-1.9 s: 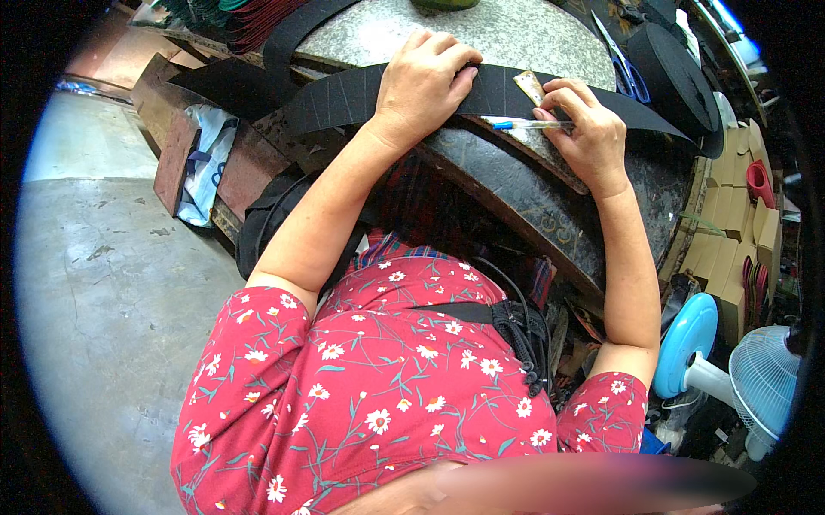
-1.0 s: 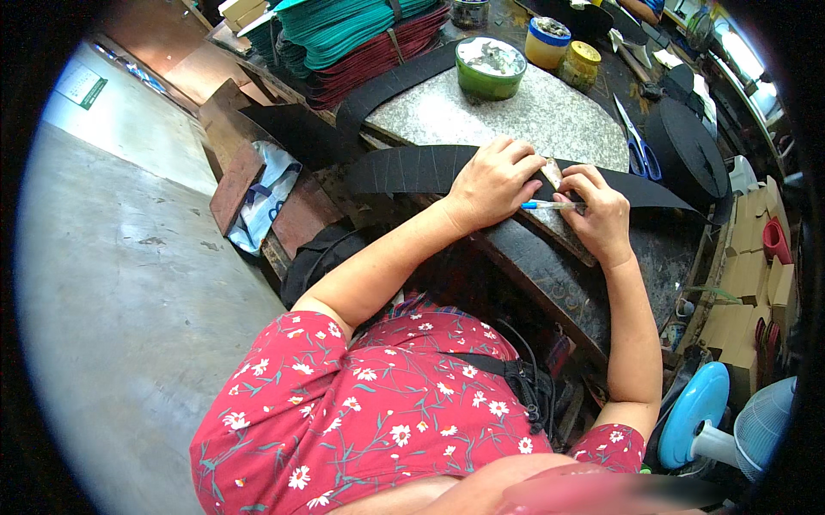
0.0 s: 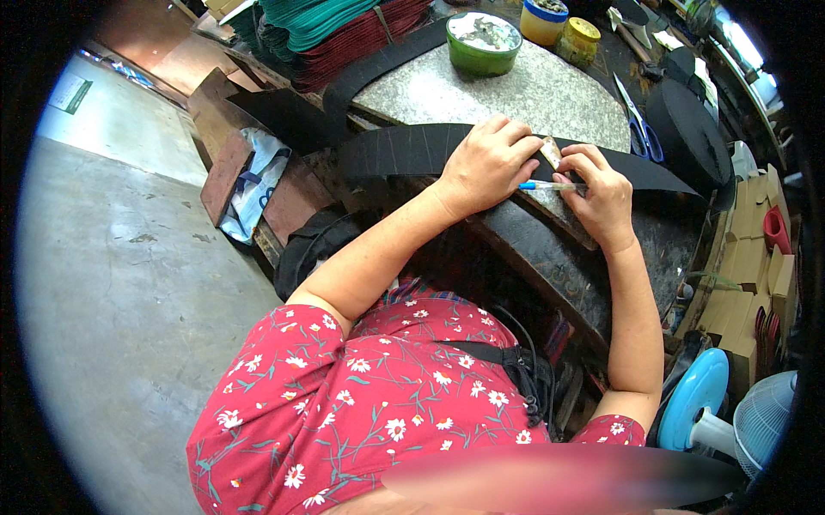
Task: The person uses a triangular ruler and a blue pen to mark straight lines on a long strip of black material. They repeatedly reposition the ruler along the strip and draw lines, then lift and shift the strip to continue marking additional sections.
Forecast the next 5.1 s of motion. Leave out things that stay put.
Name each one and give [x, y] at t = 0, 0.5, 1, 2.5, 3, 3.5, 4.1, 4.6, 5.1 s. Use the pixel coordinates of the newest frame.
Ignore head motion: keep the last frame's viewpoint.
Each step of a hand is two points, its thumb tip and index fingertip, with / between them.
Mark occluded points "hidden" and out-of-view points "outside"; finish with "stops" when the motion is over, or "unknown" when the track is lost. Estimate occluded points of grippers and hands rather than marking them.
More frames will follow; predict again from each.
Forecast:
blue pen: [550, 185] [554, 188] hidden hidden hidden hidden [546, 176] [542, 165] [563, 141]
long black strip with marked lines: [445, 149] [448, 149] [447, 149] [442, 152] [445, 151] [443, 151] [442, 151] [518, 154] [518, 156]
left hand: [532, 167]/[538, 144] [533, 166]/[539, 145] [536, 167]/[536, 149] [523, 165]/[530, 148] [525, 165]/[534, 148] [528, 166]/[534, 149] [527, 168]/[536, 150] [516, 138]/[526, 124] [502, 141]/[510, 121]

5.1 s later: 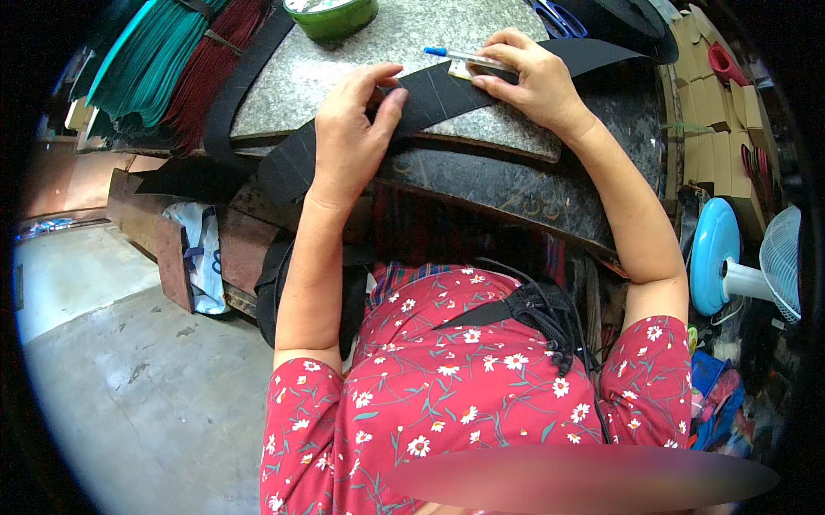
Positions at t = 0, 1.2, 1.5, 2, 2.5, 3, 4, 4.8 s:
blue pen: [467, 58] [434, 110] [465, 66] [468, 58] [456, 76] [459, 83] [471, 55] [460, 75]
small triangular ruler: [463, 70] [456, 87] [477, 71] [451, 85] [451, 96] stops
left hand: [399, 92]/[397, 67] [406, 99]/[405, 72] [412, 99]/[407, 71] [430, 110]/[431, 84] stops
right hand: [473, 82]/[474, 57] [452, 121]/[453, 90] [491, 76]/[474, 54] [482, 75]/[476, 56] [476, 104]/[477, 91] [477, 104]/[478, 92] [479, 82]/[476, 80] [477, 97]/[478, 88]

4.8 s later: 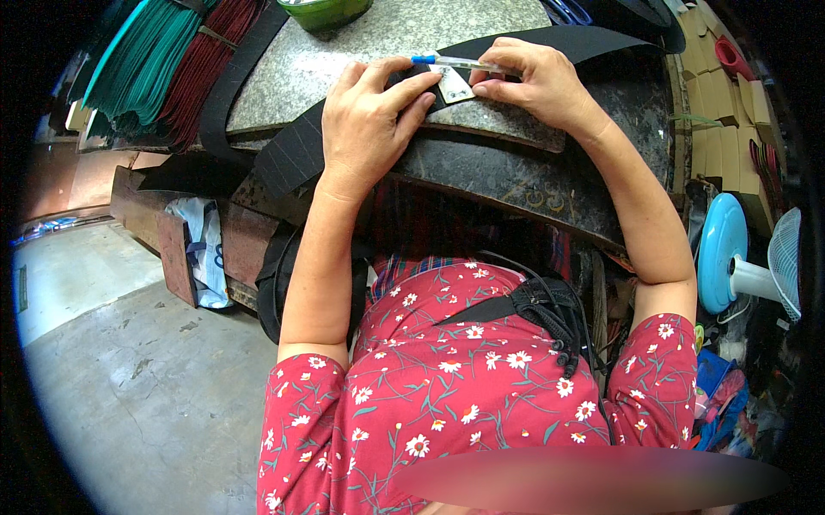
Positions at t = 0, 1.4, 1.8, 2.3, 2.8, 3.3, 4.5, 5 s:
blue pen: [462, 63] [457, 67] [456, 66] [456, 67] [514, 49] [505, 51] [477, 33] [464, 25]
left hand: [428, 96]/[433, 75] [428, 96]/[434, 76] [428, 96]/[434, 76] [439, 97]/[435, 75] stops
right hand: [480, 85]/[480, 76] [472, 98]/[474, 80] [472, 97]/[473, 80] [472, 97]/[473, 79] [496, 31]/[486, 46] [485, 50]/[487, 52] [452, 28]/[447, 33] [446, 18]/[437, 26]

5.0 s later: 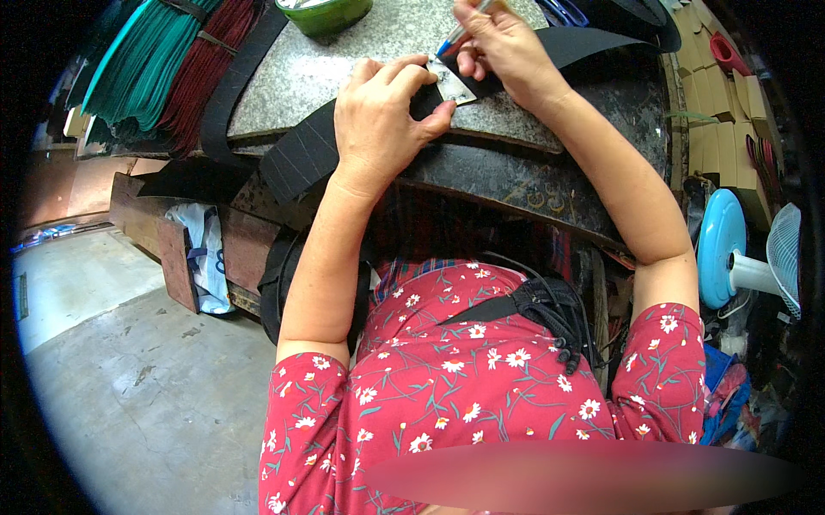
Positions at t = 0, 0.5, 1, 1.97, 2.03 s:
blue pen: [462, 28] [476, 22] [502, 57] [491, 67] [491, 67]
small triangular ruler: [450, 84] [448, 81] [495, 71] [467, 74] [467, 74]
long black strip with marked lines: [425, 99] [420, 92] [439, 81] [445, 95] [445, 95]
left hand: [442, 102]/[429, 77] [442, 104]/[415, 48] [421, 94]/[398, 30] [421, 96]/[447, 63] [420, 99]/[449, 66]
right hand: [444, 22]/[434, 30] [468, 38]/[458, 33] [506, 66]/[492, 45] [493, 89]/[483, 58] [492, 90]/[485, 60]

